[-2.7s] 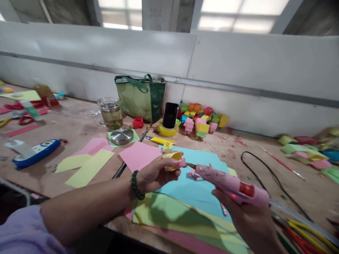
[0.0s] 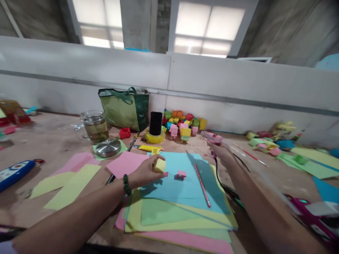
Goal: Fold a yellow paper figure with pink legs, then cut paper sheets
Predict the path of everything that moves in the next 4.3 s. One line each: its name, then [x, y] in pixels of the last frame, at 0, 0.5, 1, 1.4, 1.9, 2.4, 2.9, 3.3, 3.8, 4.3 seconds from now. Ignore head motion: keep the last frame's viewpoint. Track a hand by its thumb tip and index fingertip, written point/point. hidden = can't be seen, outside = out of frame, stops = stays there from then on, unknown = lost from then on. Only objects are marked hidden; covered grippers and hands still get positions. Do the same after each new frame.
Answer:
pink hot glue gun: [212, 138] [209, 145] [209, 148] stops
yellow paper cube with pink strip: [159, 166] [161, 168] [151, 162] [137, 148] [136, 147] [149, 161] [155, 164] [150, 148] [155, 161] [163, 174]
small open yellow paper box: [156, 151] [156, 151] [156, 151] [156, 151] [159, 169] [162, 189] [166, 189] [165, 188] [169, 187] [169, 187]
pink patterned pencil: [202, 184] [202, 184] [202, 184] [202, 184] [202, 184] [202, 184] [202, 184] [202, 184] [200, 185] [203, 170]
left hand: [169, 175]/[165, 162] [166, 178]/[167, 162] [160, 171]/[159, 155] [145, 154]/[143, 144] [142, 153]/[144, 142] [154, 171]/[159, 154] [158, 176]/[163, 156] [155, 157]/[157, 143] [158, 177]/[164, 156] [167, 186]/[168, 173]

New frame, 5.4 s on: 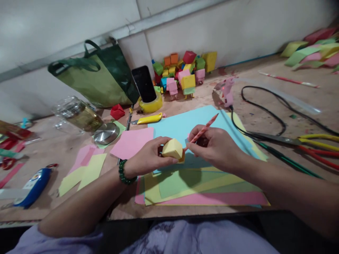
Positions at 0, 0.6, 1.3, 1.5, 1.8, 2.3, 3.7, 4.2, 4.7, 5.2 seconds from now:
yellow paper cube with pink strip: [172, 149] [166, 141] [163, 139] [165, 142] [164, 147] [159, 142] [165, 138] [173, 141] [171, 138] [174, 141]
pink patterned pencil: [202, 131] [207, 125] [209, 131] [191, 143] [189, 148] [190, 144] [265, 97] [208, 122] [206, 124] [205, 125]
left hand: [178, 161]/[177, 147] [168, 152]/[169, 140] [168, 156]/[170, 136] [170, 158]/[169, 138] [178, 165]/[172, 134] [172, 155]/[166, 136] [175, 150]/[171, 132] [182, 152]/[180, 137] [182, 150]/[178, 135] [183, 153]/[180, 139]
right hand: [188, 144]/[191, 145] [193, 136]/[195, 140] [196, 133]/[188, 142] [180, 153]/[189, 156] [180, 156]/[189, 160] [182, 154]/[191, 156] [237, 100]/[215, 117] [199, 122]/[196, 135] [195, 126]/[191, 138] [194, 128]/[191, 139]

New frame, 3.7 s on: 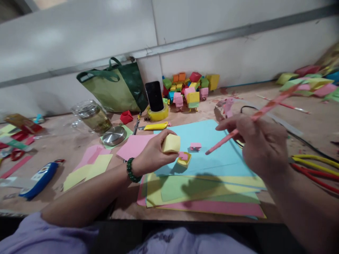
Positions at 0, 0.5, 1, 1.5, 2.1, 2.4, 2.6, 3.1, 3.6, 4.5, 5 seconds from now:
yellow paper cube with pink strip: [171, 144] [178, 148] [176, 145] [178, 148] [178, 149] [178, 150] [176, 146] [177, 148] [179, 150] [184, 155] [182, 154]
pink patterned pencil: [254, 118] [209, 133] [208, 135] [207, 135] [208, 135] [208, 136] [209, 136] [208, 136] [205, 138] [207, 142] [200, 143]
left hand: [180, 155]/[177, 139] [185, 158]/[184, 145] [185, 156]/[182, 143] [186, 159]/[184, 146] [189, 159]/[184, 147] [188, 160]/[184, 147] [188, 156]/[181, 145] [188, 158]/[183, 147] [190, 160]/[183, 151] [188, 162]/[187, 155] [187, 161]/[185, 155]
right hand: [234, 118]/[216, 129] [202, 132]/[199, 144] [199, 136]/[194, 146] [198, 137]/[195, 147] [199, 137]/[196, 148] [198, 138]/[196, 150] [199, 138]/[195, 149] [196, 140]/[193, 151] [194, 142]/[193, 152] [196, 145]/[196, 156] [192, 147]/[193, 156]

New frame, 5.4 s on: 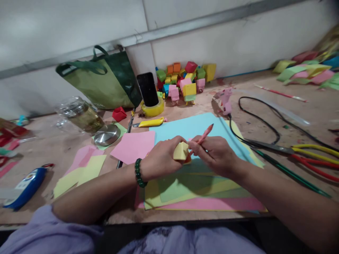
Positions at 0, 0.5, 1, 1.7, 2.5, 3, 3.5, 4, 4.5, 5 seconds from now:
yellow paper cube with pink strip: [181, 151] [181, 152] [182, 152] [181, 152] [177, 151] [168, 143] [171, 146] [171, 148] [175, 150] [175, 148]
small open yellow paper box: [188, 160] [188, 160] [188, 160] [188, 160] [188, 165] [183, 156] [185, 156] [184, 159] [186, 168] [184, 159]
pink patterned pencil: [201, 140] [200, 145] [201, 143] [239, 125] [229, 147] hidden hidden hidden hidden hidden
left hand: [187, 159]/[186, 150] [185, 160]/[187, 151] [187, 160]/[189, 152] [185, 162]/[189, 150] [190, 166]/[183, 150] [173, 138]/[178, 136] [170, 139]/[178, 142] [164, 137]/[177, 150] [170, 145]/[180, 143] [166, 136]/[181, 147]
right hand: [191, 144]/[192, 154] [190, 149]/[192, 155] [191, 149]/[194, 156] [214, 128]/[212, 143] [192, 171]/[188, 155] [185, 151]/[183, 140] [189, 146]/[184, 138] [184, 148]/[180, 140] [183, 155]/[178, 143] [181, 159]/[177, 143]

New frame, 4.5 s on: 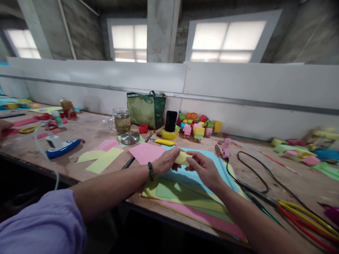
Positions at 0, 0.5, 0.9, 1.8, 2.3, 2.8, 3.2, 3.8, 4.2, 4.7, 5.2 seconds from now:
small open yellow paper box: [188, 161] [187, 159] [190, 157] [187, 159] [186, 159] [188, 158] [185, 161] [187, 170] [186, 171] [185, 170] [190, 164]
left hand: [180, 148]/[184, 157] [179, 144]/[184, 161] [186, 163]/[187, 143] [180, 161]/[185, 146] [180, 164]/[186, 144] [182, 163]/[186, 144] [182, 164]/[186, 150] [182, 170]/[185, 159] [181, 172]/[187, 161] [180, 172]/[183, 160] [183, 168]/[186, 156]
right hand: [187, 157]/[184, 155] [184, 163]/[183, 155] [189, 155]/[185, 152] [186, 160]/[184, 153] [188, 158]/[186, 151] [184, 163]/[183, 152] [184, 163]/[182, 153] [187, 173]/[184, 150] [183, 178]/[181, 153] [192, 168]/[187, 165] [258, 185]/[257, 181]

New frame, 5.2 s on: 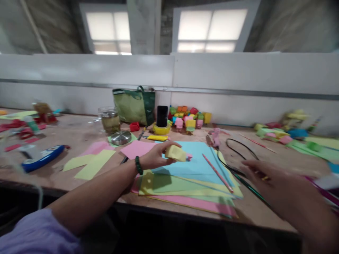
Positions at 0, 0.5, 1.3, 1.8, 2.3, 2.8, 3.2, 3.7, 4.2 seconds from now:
yellow paper cube with pink strip: [174, 152] [171, 153] [177, 160] [179, 164] [179, 166] [179, 167] [179, 167] [178, 160] [174, 154]
small open yellow paper box: [182, 157] [179, 156] [186, 166] [189, 170] [189, 172] [190, 173] [190, 172] [186, 168] [180, 158]
dark green tweezers: [249, 188] [250, 185] [210, 182] [204, 185] [200, 187] [201, 188] [200, 188] [211, 185] [233, 186]
left hand: [176, 162]/[178, 149] [178, 162]/[178, 151] [182, 173]/[187, 158] [182, 178]/[189, 161] [183, 183]/[189, 165] [183, 182]/[189, 166] [182, 181]/[189, 166] [180, 175]/[186, 158] [178, 156]/[180, 153]
right hand: [243, 167]/[242, 164] [259, 195]/[263, 201] [235, 201]/[230, 197] [222, 196]/[218, 194] [215, 193]/[211, 193] [217, 195]/[213, 194] [215, 195]/[210, 194] [239, 197]/[235, 194] [240, 185]/[240, 181]

